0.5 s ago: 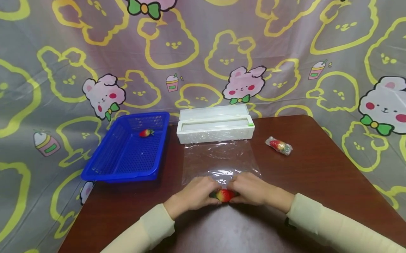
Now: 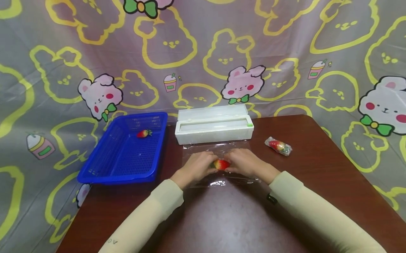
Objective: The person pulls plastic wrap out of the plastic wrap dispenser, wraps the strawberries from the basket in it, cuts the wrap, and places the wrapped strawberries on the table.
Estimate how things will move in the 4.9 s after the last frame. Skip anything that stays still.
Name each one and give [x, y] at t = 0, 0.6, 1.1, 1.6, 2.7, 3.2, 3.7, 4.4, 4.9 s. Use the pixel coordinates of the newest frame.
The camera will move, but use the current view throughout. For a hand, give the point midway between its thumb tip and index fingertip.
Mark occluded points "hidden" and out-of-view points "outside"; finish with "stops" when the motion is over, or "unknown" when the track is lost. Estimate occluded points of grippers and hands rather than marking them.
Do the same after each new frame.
left hand: [219, 167] [217, 167] [201, 177] [187, 187] [185, 182] [186, 182] [184, 183] [184, 167] [185, 161]
right hand: [226, 169] [226, 168] [242, 167] [257, 182] [257, 178] [256, 177] [256, 177] [255, 164] [254, 161]

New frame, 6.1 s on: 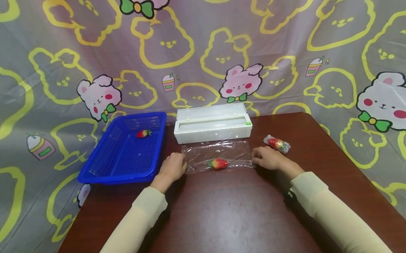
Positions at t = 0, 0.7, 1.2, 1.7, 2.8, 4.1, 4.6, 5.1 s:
red strawberry with green leaves: [218, 164] [218, 164] [218, 164] [218, 164] [218, 164] [218, 164] [217, 161] [216, 156]
left hand: [185, 164] [210, 163] [207, 163] [195, 165] [191, 170] [189, 167] [187, 164] [186, 159]
right hand: [253, 160] [229, 161] [231, 160] [243, 158] [251, 167] [250, 162] [252, 158] [249, 154]

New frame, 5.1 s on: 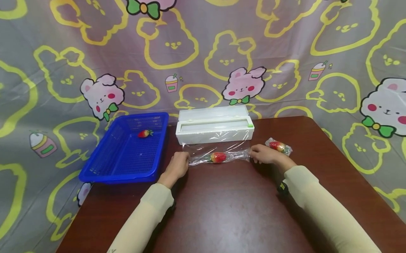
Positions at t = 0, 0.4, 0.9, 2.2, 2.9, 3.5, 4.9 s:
left hand: [188, 160] [186, 160] [191, 153] [197, 156] [188, 159] [185, 155] [249, 128]
right hand: [251, 157] [250, 157] [250, 147] [241, 156] [250, 156] [256, 151] [248, 130]

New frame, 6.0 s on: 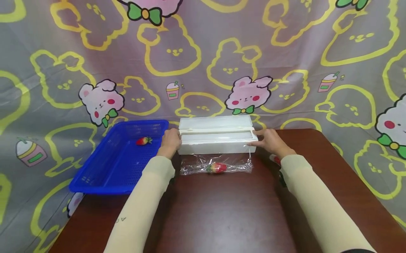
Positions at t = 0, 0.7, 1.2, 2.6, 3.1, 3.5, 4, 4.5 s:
red strawberry with green leaves: [217, 168] [217, 168] [217, 168] [217, 172] [222, 182] stops
clear plastic wrap sheet: [216, 165] [216, 165] [216, 165] [215, 175] [219, 188] stops
left hand: [180, 140] [180, 145] [180, 144] [184, 173] [186, 181] [186, 181] [187, 179] [190, 186]
right hand: [251, 139] [251, 139] [253, 139] [252, 176] [259, 186] [260, 183] [257, 176] [254, 187]

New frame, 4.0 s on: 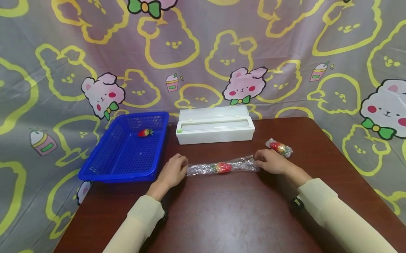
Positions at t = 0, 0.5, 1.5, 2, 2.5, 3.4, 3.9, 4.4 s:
left hand: [189, 167] [192, 173] [187, 167] [188, 162] [189, 161] [205, 163] [196, 164] [182, 168]
right hand: [254, 162] [251, 172] [258, 168] [258, 166] [256, 162] [242, 165] [255, 166] [252, 162]

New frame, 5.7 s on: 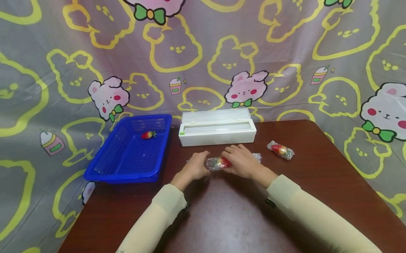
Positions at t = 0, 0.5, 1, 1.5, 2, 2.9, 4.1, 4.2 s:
left hand: [210, 165] [217, 161] [221, 159] [226, 164] [226, 169] [219, 165] [223, 167] [223, 167]

